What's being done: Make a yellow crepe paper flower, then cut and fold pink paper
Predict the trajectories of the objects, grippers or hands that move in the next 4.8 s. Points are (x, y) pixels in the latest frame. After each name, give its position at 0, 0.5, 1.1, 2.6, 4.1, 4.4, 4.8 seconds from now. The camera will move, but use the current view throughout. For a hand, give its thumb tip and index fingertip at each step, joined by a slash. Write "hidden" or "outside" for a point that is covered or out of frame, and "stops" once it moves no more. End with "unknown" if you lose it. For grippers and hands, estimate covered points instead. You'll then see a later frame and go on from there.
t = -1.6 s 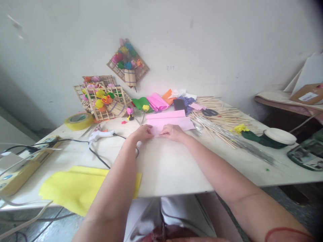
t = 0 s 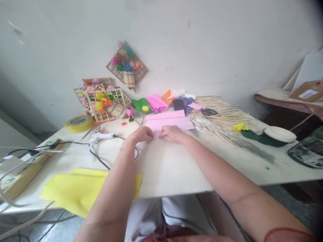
large black-handled scissors: (207, 112) (207, 112) (207, 112) (207, 112) hidden (214, 104) (192, 115)
left hand: (151, 139)/(153, 138) (152, 138)/(153, 138) (154, 137)/(152, 136) (156, 134)/(153, 135) unknown
right hand: (163, 137)/(160, 138) (161, 135)/(161, 137) (161, 134)/(159, 135) (166, 126)/(167, 127) unknown

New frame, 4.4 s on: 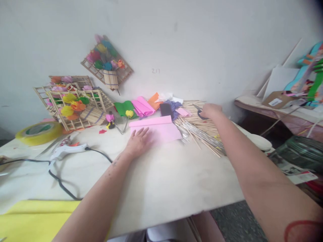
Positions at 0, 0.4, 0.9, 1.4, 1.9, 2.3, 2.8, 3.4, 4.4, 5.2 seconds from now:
large black-handled scissors: (200, 112) (178, 125) (178, 134) (173, 133) (195, 121) (195, 121) (199, 123) stops
smaller dark brown-handled scissors: hidden hidden hidden hidden hidden hidden hidden (167, 124) (167, 124) (169, 118)
left hand: (152, 140)/(152, 132) (134, 133)/(133, 135) (153, 139)/(149, 142) (148, 141)/(143, 132) (147, 140)/(143, 133) (147, 141)/(143, 134) (152, 142)/(151, 135) (152, 140)/(149, 140) (152, 140)/(149, 140) (152, 135)/(149, 135)
right hand: (197, 113)/(200, 112) (180, 130)/(177, 121) (178, 136)/(177, 131) (177, 136)/(173, 129) (196, 121)/(199, 120) (194, 121)/(198, 118) (165, 121)/(162, 118) (159, 136)/(155, 133) (172, 126)/(171, 124) (176, 111)/(174, 113)

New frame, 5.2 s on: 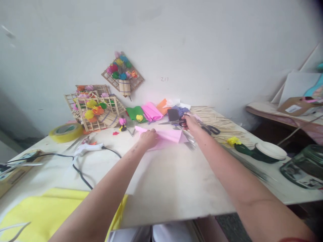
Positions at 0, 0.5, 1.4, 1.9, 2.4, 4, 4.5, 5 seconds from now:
light pink crepe paper sheet: (163, 137) (164, 133) (161, 136) (161, 136) (162, 135) (157, 128) (156, 130) (154, 132)
smaller dark brown-handled scissors: (177, 122) (175, 127) (163, 135) (171, 120) (166, 124) (169, 122) (168, 126) (162, 135)
left hand: (160, 138)/(158, 138) (161, 133)/(160, 132) (158, 120)/(161, 126) (146, 132)/(142, 133) (149, 140)/(144, 140) unknown
right hand: (183, 116)/(181, 118) (179, 123)/(176, 125) (165, 138)/(159, 129) (170, 125)/(172, 120) (172, 125)/(169, 123) (168, 127)/(167, 122) (168, 128)/(169, 127) (157, 132)/(159, 136)

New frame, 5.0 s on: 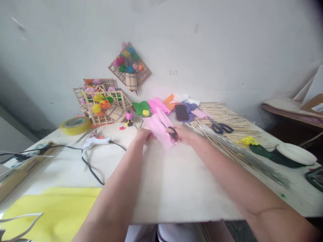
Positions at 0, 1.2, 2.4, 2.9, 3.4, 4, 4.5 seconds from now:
smaller dark brown-handled scissors: (170, 131) (163, 141) (161, 140) (161, 140) (161, 139) stops
right hand: (165, 128)/(167, 133) (160, 138)/(161, 146) (157, 136)/(158, 142) (156, 137)/(158, 143) (158, 135)/(158, 142) (161, 135)/(158, 141) (164, 135)/(158, 140)

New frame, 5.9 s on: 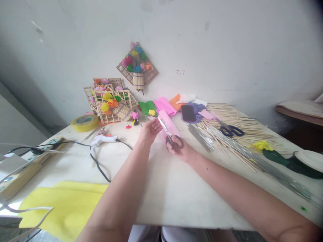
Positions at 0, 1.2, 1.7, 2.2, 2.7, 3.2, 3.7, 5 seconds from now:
right hand: (172, 135)/(166, 139) (172, 135)/(165, 140) (173, 134)/(166, 139) (174, 135)/(166, 138) (174, 134)/(166, 138) (173, 135)/(166, 139) (171, 136)/(165, 140) (172, 140)/(173, 136)

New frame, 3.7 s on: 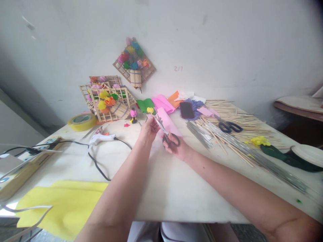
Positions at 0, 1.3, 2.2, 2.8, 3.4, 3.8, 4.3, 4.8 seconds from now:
smaller dark brown-handled scissors: (167, 134) (167, 132) (165, 141) (165, 139) (165, 139) (165, 138) stops
left hand: (153, 117)/(155, 118) (153, 122)/(153, 120) (150, 128)/(151, 128) (154, 128)/(153, 131) (154, 130)/(153, 131) stops
right hand: (169, 133)/(163, 137) (170, 138)/(171, 134) (163, 137)/(162, 145) (163, 135)/(163, 143) (163, 134)/(163, 142) stops

